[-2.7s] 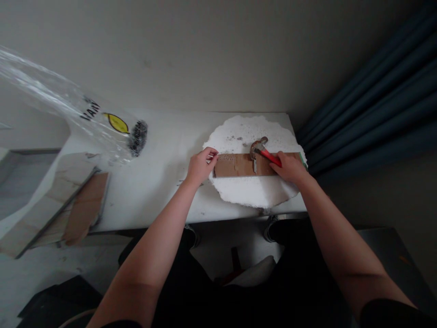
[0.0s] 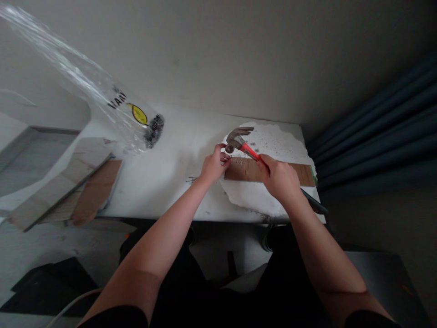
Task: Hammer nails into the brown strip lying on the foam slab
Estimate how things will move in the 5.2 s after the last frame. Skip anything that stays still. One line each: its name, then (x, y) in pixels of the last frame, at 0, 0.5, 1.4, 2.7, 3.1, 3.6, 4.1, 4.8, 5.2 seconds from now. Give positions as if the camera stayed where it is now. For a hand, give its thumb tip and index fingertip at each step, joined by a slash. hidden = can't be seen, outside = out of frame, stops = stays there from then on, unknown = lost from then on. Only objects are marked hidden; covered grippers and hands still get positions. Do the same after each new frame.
claw hammer with red and black handle: (258, 159) (261, 159) (260, 159) (256, 164) (257, 164) (258, 161) (257, 163) (258, 163) (255, 167)
left hand: (229, 162)/(227, 148) (229, 162)/(228, 149) (230, 162)/(228, 150) (229, 163)/(227, 152) (229, 161)/(229, 161) (229, 162)/(229, 161) (229, 162)/(229, 162) (228, 163)/(229, 162) (225, 163)/(227, 158)

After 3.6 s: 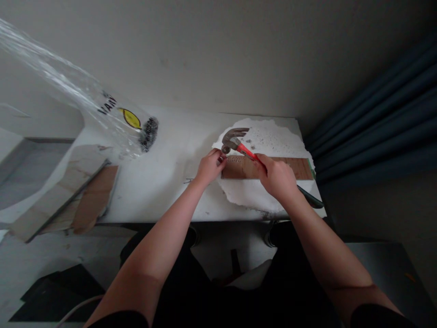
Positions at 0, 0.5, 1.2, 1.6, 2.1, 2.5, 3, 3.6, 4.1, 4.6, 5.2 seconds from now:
claw hammer with red and black handle: (254, 158) (253, 160) (254, 159) (251, 164) (251, 165) (249, 165) (262, 156) (272, 164) (271, 169) stops
left hand: (225, 160)/(225, 160) (225, 161)/(225, 161) (224, 161)/(225, 161) (221, 162)/(223, 157) (210, 156)/(212, 148) (203, 154)/(204, 147) (194, 178)/(194, 175) (202, 171)/(199, 169) (226, 153)/(224, 150) (228, 158)/(228, 155) (229, 159)/(228, 156)
right hand: (256, 164)/(255, 157) (256, 165)/(255, 159) (256, 166)/(255, 159) (254, 169)/(254, 164) (252, 170)/(253, 165) (251, 171)/(252, 165) (264, 162)/(263, 160) (272, 167)/(270, 162) (269, 174)/(264, 164) stops

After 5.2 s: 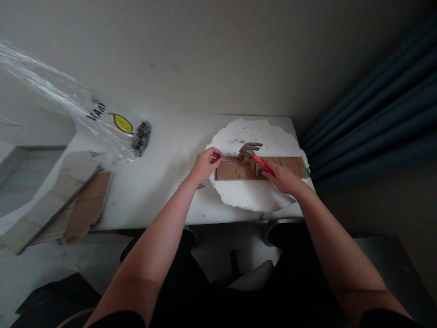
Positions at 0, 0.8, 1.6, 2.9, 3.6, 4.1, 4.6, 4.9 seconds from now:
claw hammer with red and black handle: (266, 168) (266, 168) (266, 167) (266, 167) (252, 160) (248, 164) stops
left hand: (222, 160)/(222, 158) (222, 161)/(221, 158) (223, 161)/(221, 158) (223, 160)/(221, 158) (223, 161)/(217, 150) stops
right hand: (263, 172)/(258, 163) (263, 172)/(258, 163) (263, 172)/(258, 163) (263, 172)/(259, 162) (250, 163)/(244, 150) (247, 167)/(242, 152) stops

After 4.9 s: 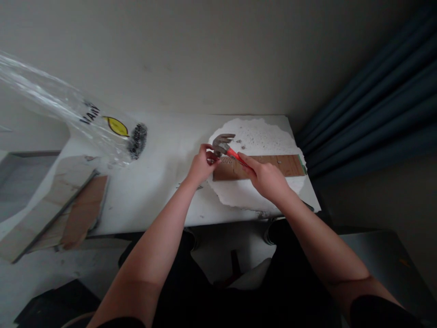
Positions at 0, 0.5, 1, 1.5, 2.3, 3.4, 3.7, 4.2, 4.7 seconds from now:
claw hammer with red and black handle: (244, 164) (246, 164) (246, 162) (245, 164) (243, 167) (247, 164) (259, 165) (256, 175) (256, 182)
left hand: (220, 162)/(213, 150) (220, 162)/(214, 150) (220, 162)/(214, 150) (220, 163)/(214, 151) (216, 164)/(213, 150) (191, 167)/(192, 164) (191, 183)/(191, 180) (193, 180)/(193, 180) (190, 178)/(189, 176)
right hand: (245, 167)/(241, 152) (246, 166)/(241, 152) (245, 167)/(242, 151) (245, 167)/(241, 153) (244, 170)/(240, 157) (246, 173)/(246, 158) (259, 172)/(259, 172) (256, 184)/(260, 181) (265, 192)/(263, 183)

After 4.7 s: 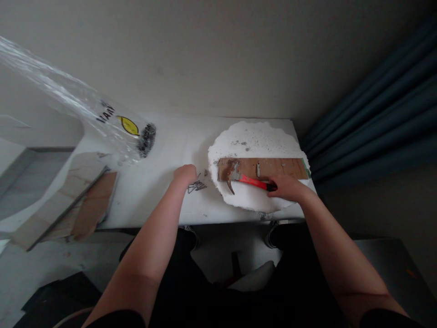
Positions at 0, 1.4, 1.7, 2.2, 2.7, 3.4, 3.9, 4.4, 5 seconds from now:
claw hammer with red and black handle: (259, 184) (268, 161) (264, 161) (263, 163) (262, 161) (258, 164) (256, 169) stops
left hand: (195, 177)/(194, 176) (226, 162)/(225, 160) (226, 161)/(226, 160) (226, 161)/(226, 160) (226, 162)/(226, 160) (226, 163)/(222, 154) stops
right hand: (268, 193)/(266, 185) (276, 182)/(283, 188) (272, 182)/(279, 190) (273, 182)/(280, 191) (274, 182)/(273, 187) (272, 184)/(276, 193) stops

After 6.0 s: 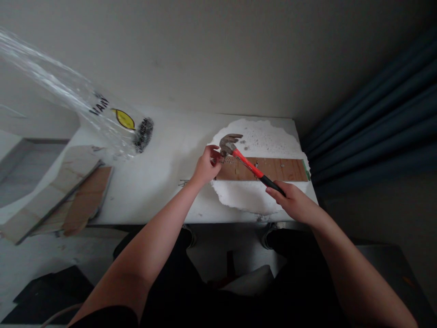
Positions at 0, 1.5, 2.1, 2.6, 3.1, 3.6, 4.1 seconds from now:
claw hammer with red and black handle: (253, 169) (250, 171) (250, 175) (251, 173) (261, 156) (255, 157) (257, 157)
small metal nail: hidden hidden hidden hidden hidden (213, 153) (225, 158)
left hand: (219, 164)/(219, 150) (210, 159)/(214, 151) (208, 158)/(212, 150) (198, 163)/(200, 158) (197, 178)/(195, 177) (213, 154)/(211, 151) (225, 160)/(223, 159)
right hand: (266, 189)/(272, 197) (263, 192)/(267, 199) (261, 193)/(266, 200) (261, 193)/(265, 201) (270, 180)/(267, 185) (263, 178)/(262, 184) (263, 178)/(262, 185)

